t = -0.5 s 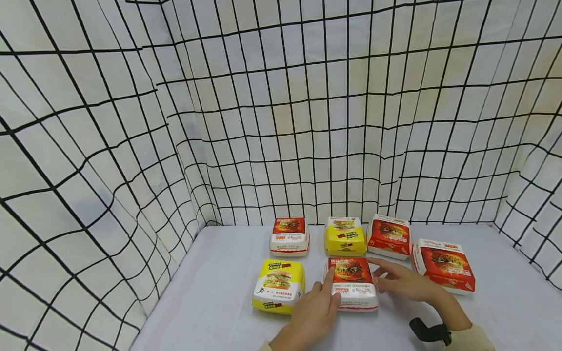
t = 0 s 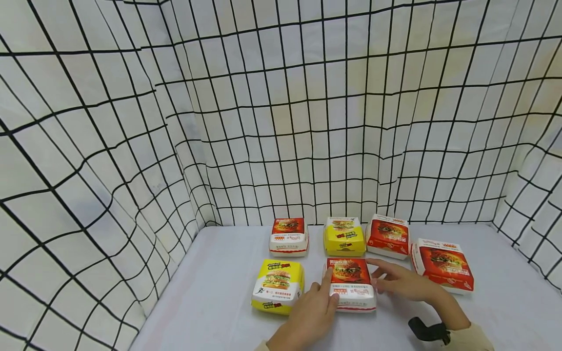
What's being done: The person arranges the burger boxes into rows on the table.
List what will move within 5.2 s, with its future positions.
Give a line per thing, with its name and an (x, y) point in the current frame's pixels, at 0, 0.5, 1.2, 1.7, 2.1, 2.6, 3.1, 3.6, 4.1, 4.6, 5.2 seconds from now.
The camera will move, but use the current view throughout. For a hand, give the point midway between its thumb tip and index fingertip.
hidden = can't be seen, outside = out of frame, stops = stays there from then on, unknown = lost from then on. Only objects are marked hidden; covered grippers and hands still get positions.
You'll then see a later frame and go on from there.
red and white burger box: (388, 236) (388, 236) (388, 236) (388, 236) (395, 235) (401, 233) stops
left hand: (326, 280) (321, 282) (312, 228) (319, 224) (324, 231) (326, 234) (322, 233) (323, 231) (328, 233) stops
right hand: (355, 271) (361, 267) (353, 228) (340, 221) (340, 220) (342, 221) (343, 223) (343, 226) (345, 228) (346, 232) (347, 234)

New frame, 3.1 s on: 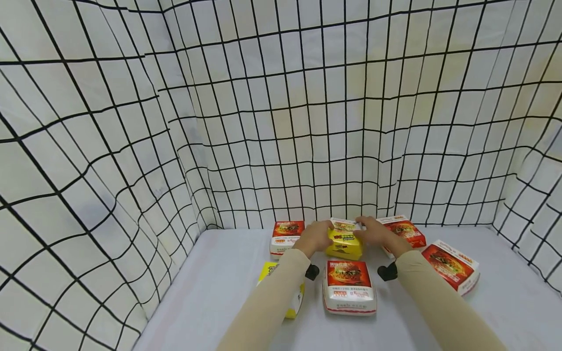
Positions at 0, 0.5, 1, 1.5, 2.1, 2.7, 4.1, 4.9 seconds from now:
right hand: (343, 225) (344, 228) (345, 231) (346, 234) (347, 236) (346, 230) (341, 231) (343, 234)

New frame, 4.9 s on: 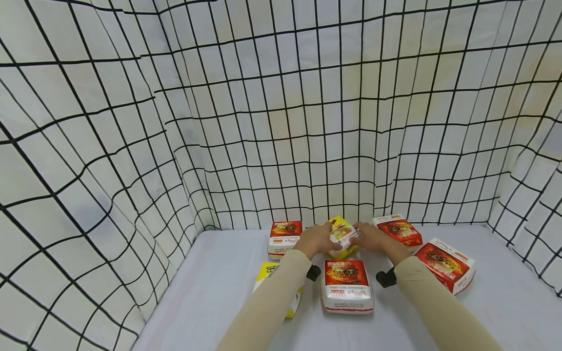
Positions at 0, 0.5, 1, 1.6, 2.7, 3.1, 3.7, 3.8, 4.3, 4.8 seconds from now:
left hand: (325, 237) (324, 237) (322, 237) (321, 235) (320, 236) (319, 236) (319, 236) (319, 236) (320, 231) (339, 230)
right hand: (341, 233) (342, 235) (345, 236) (344, 239) (344, 240) (344, 241) (343, 241) (344, 240) (345, 240) (355, 238)

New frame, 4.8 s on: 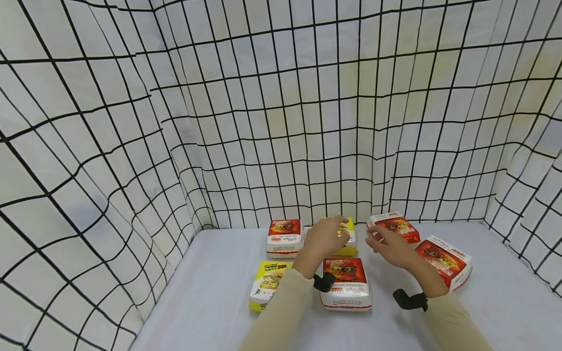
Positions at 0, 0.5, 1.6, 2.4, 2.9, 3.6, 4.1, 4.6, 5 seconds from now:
red and white burger box: (442, 262) (442, 262) (442, 262) (438, 264) (436, 266) (433, 271) stops
left hand: (337, 228) (368, 242) (412, 273) (420, 275) (421, 279) (411, 274) stops
right hand: (353, 236) (396, 230) (445, 235) (441, 246) (439, 249) (438, 258) stops

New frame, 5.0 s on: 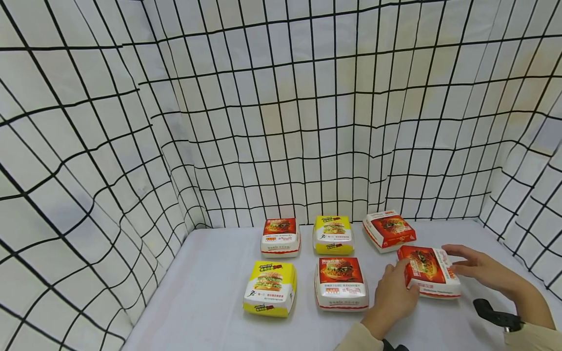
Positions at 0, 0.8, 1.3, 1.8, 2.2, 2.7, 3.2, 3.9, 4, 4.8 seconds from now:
red and white burger box: (429, 272) (428, 274) (428, 276) (430, 277) (430, 278) (427, 279) (424, 278) (420, 278) stops
left hand: (404, 272) (404, 272) (401, 271) (400, 268) (399, 266) (396, 264) (394, 263) stops
right hand: (431, 255) (431, 257) (431, 259) (431, 261) (432, 262) (428, 263) (425, 262) (420, 260) stops

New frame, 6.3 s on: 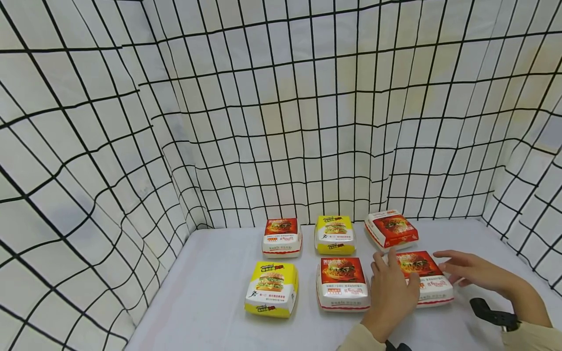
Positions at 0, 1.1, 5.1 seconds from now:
left hand: (395, 259) (384, 231) unknown
right hand: (424, 258) (424, 234) (390, 226)

